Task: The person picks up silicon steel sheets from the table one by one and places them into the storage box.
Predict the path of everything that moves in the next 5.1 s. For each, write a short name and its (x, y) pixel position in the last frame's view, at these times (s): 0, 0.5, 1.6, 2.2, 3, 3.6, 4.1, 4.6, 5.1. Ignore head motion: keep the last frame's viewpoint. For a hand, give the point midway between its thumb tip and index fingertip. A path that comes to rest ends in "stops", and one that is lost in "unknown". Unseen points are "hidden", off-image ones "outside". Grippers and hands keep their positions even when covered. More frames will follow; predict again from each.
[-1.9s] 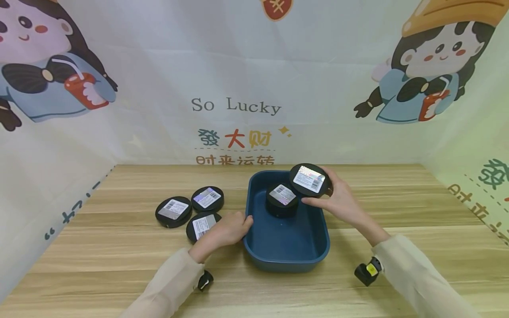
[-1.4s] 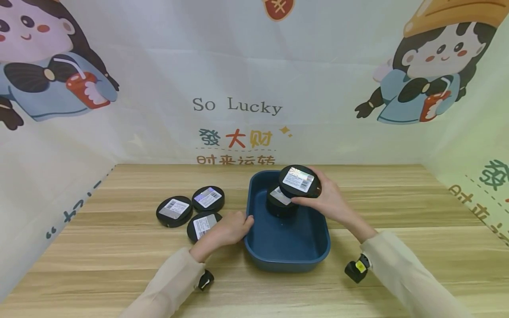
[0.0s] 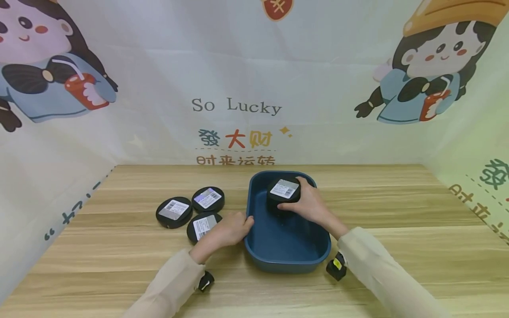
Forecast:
left hand: (244, 219) (244, 219) (244, 219) (244, 219) (244, 218) (245, 220) (247, 220) (226, 212) (204, 218)
right hand: (280, 188) (280, 188) (280, 189) (293, 189) (306, 203) (309, 205) stops

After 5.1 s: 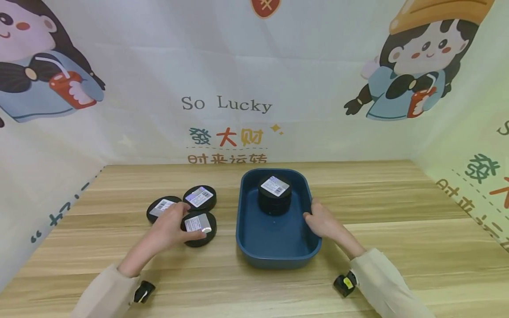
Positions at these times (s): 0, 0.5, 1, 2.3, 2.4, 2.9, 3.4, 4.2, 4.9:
black round disc with white label: (199, 228) (199, 228) (200, 228) (203, 208) (204, 206) (218, 204) (241, 208) (275, 222) (279, 230)
left hand: (196, 217) (192, 227) (196, 226) (199, 205) (201, 203) (214, 201) (236, 206) (267, 217) (271, 224)

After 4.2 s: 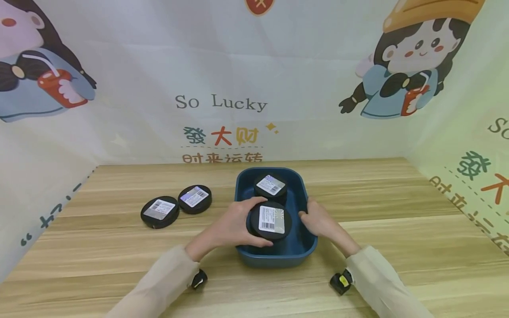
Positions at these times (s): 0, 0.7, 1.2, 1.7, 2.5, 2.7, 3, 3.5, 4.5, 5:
black round disc with white label: (270, 221) (274, 230) (274, 234) (273, 235) stops
left hand: (263, 217) (266, 223) (265, 226) (263, 230) (260, 230) (264, 229) (268, 225) (249, 205) (195, 200) (166, 196)

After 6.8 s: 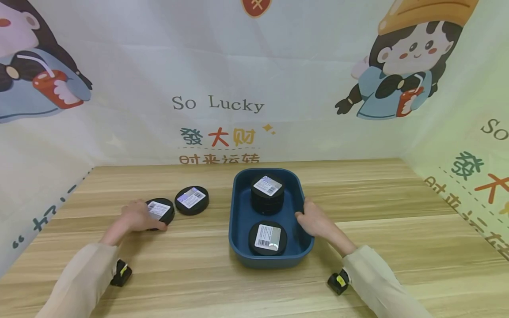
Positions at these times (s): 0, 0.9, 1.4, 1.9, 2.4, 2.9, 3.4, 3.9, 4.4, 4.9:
black round disc with white label: (158, 212) (153, 198) (166, 192) (191, 191) (214, 194) (234, 199) (251, 210) (263, 221) (267, 229) (268, 233)
left hand: (156, 216) (153, 197) (166, 190) (189, 191) (212, 193) (231, 197) (245, 207) (256, 217) (260, 223) (259, 226)

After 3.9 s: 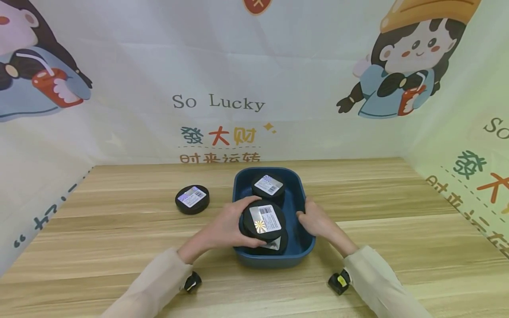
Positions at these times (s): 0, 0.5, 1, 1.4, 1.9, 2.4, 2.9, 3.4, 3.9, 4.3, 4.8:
black round disc with white label: (264, 221) (268, 229) stops
left hand: (257, 216) (261, 223) (260, 226) (260, 226) (258, 228) (257, 228) (257, 226) (259, 226) (260, 226) (260, 220) (244, 201)

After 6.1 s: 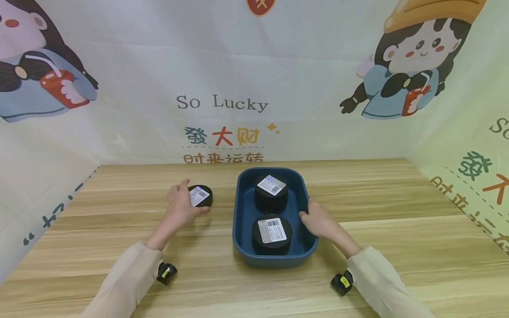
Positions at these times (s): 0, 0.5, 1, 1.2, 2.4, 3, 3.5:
black round disc with white label: (198, 197) (198, 197) (198, 197) (198, 198) (199, 196) (200, 197) (198, 186)
left hand: (196, 191) (193, 195) (192, 203) (191, 204) (194, 202) (196, 200) (193, 186)

